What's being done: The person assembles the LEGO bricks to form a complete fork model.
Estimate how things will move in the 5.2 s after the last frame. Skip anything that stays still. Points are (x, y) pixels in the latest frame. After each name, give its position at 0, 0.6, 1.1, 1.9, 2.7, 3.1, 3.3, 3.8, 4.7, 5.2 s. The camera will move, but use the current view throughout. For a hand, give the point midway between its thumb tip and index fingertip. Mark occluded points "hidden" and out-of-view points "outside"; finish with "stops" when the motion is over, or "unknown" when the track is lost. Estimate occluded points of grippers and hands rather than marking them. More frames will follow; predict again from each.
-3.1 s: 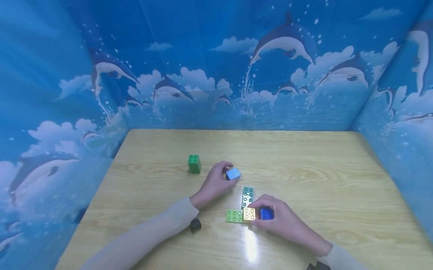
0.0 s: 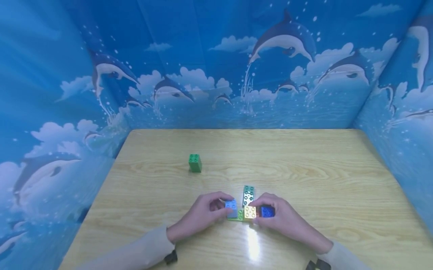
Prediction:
left hand: (233, 206) (233, 212) (235, 213) (233, 197) (247, 194) (247, 195) (245, 194) (237, 196) (232, 194) (228, 213)

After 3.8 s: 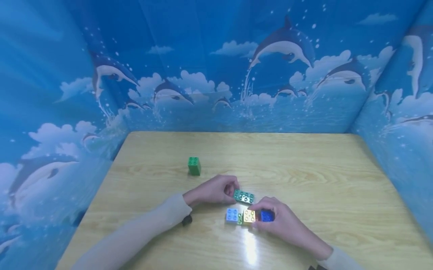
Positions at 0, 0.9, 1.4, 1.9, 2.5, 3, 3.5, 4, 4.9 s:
light blue square brick: (232, 216) (232, 216) (232, 216) (231, 217) (229, 211) (229, 197) (230, 189) stops
yellow, blue, lime and orange brick assembly: (249, 218) (249, 217) (249, 218) (250, 219) (247, 213) (246, 199) (246, 191) stops
left hand: (237, 199) (231, 197) (228, 216) (231, 221) (228, 215) (228, 200) (228, 191) (228, 192) (235, 190)
right hand: (250, 218) (249, 218) (257, 216) (263, 221) (263, 216) (262, 202) (261, 193) (261, 189) (252, 189)

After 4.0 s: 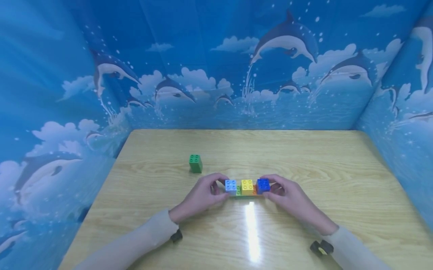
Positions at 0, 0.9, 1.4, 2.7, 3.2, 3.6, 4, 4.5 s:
left hand: (229, 189) (235, 188) (243, 188) (229, 185) (197, 181) (186, 169) (193, 161) (195, 163)
right hand: (262, 187) (253, 187) (247, 188) stops

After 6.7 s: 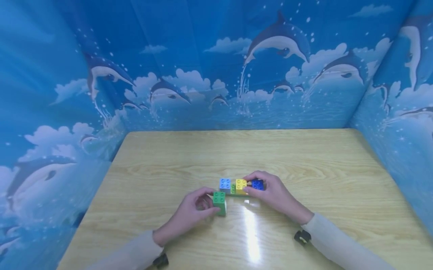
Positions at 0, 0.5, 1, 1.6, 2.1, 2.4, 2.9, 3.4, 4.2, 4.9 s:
tall green brick: (220, 203) (233, 207) (242, 210) stops
left hand: (218, 202) (232, 208) (241, 211) (242, 213) (238, 213) (232, 211) (214, 197) (220, 185) (224, 184) (223, 180)
right hand: (243, 186) (243, 186) (243, 186) (243, 186) (243, 185) (242, 186) (245, 182) (257, 185) (258, 185) (263, 179)

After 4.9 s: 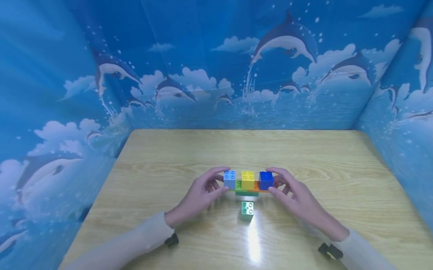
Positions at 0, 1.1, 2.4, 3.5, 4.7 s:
light blue square brick: (229, 178) (231, 192) (230, 200) (230, 194) (231, 199)
yellow, blue, lime and orange brick assembly: (248, 182) (250, 196) (251, 202) (250, 198) (252, 202)
dark green flat plate: (247, 194) (249, 208) (249, 212) (248, 209) (250, 213)
left hand: (228, 179) (228, 192) (226, 202) (227, 195) (227, 200)
right hand: (268, 179) (273, 195) (276, 207) (273, 199) (276, 206)

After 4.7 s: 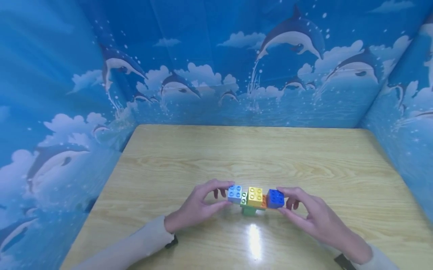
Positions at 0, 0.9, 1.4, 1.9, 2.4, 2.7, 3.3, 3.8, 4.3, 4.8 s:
light blue square brick: (235, 194) (234, 195) (234, 188) (235, 188) (234, 192) (234, 195) (233, 193) (235, 194) (234, 197) (237, 179)
yellow, blue, lime and orange brick assembly: (255, 197) (255, 198) (254, 192) (254, 193) (255, 197) (255, 199) (253, 197) (255, 198) (255, 198) (255, 183)
dark green flat plate: (253, 208) (253, 209) (253, 204) (253, 205) (253, 207) (253, 208) (251, 208) (253, 207) (252, 208) (255, 197)
left hand: (231, 195) (231, 196) (231, 189) (231, 189) (230, 194) (230, 196) (229, 194) (230, 195) (231, 196) (233, 181)
right hand: (279, 202) (280, 202) (278, 192) (278, 194) (279, 202) (280, 203) (276, 199) (280, 201) (277, 201) (275, 185)

